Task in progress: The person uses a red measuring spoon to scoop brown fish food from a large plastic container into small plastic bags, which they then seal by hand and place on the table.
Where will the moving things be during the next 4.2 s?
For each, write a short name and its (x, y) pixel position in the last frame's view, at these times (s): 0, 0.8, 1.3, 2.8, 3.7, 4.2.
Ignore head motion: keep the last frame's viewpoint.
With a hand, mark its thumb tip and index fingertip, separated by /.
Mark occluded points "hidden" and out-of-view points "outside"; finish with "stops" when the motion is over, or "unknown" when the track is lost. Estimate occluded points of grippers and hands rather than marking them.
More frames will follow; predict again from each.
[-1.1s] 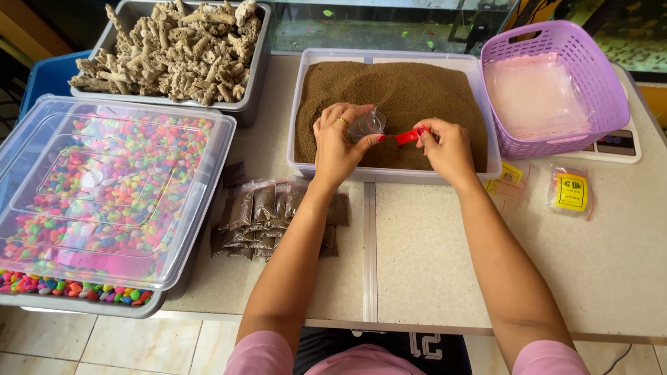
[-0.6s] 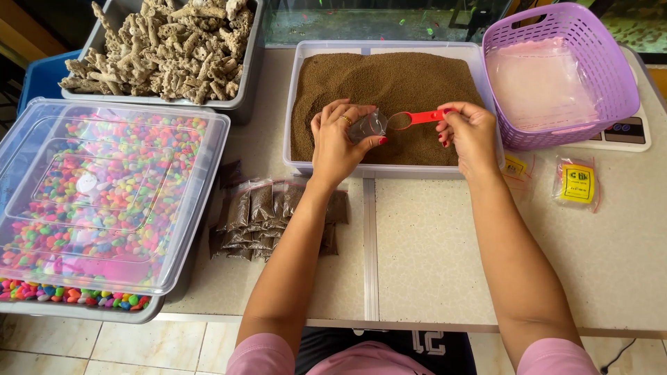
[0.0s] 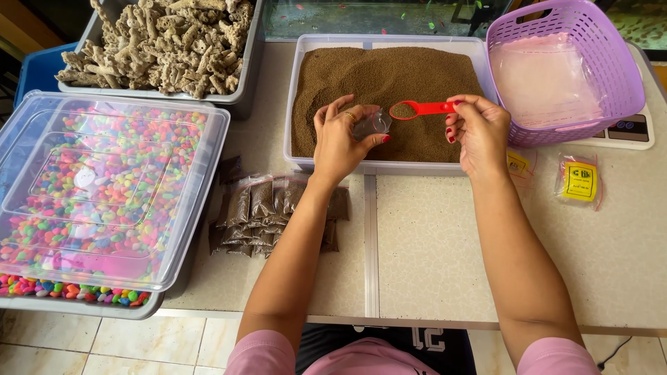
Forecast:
red measuring spoon: (425, 108) (411, 122) (401, 123) (434, 110) (397, 122) (434, 103)
small clear plastic bag: (372, 124) (376, 129) (371, 129) (372, 121) (368, 128) (360, 111)
left hand: (389, 138)/(377, 111) (393, 142)/(382, 118) (392, 139)/(380, 114) (390, 136)/(376, 108) (392, 137)/(380, 112) (374, 112)/(364, 93)
right hand: (455, 103)/(449, 98) (439, 117)/(431, 109) (424, 116)/(416, 113) (463, 106)/(459, 101) (418, 118)/(411, 114) (460, 100)/(454, 94)

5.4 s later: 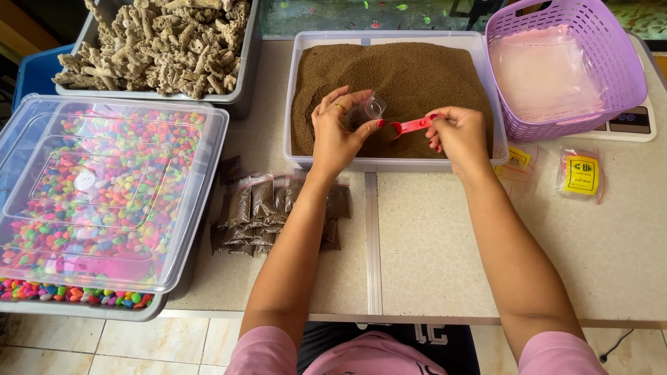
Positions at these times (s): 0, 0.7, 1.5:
red measuring spoon: (411, 126) (425, 108) (404, 119)
small clear plastic bag: (367, 111) (372, 120) (372, 126)
left hand: (385, 124)/(370, 96) (389, 135)/(378, 102) (391, 136)/(381, 111)
right hand: (434, 120)/(426, 117) (456, 101)/(450, 97) (424, 116)/(420, 111)

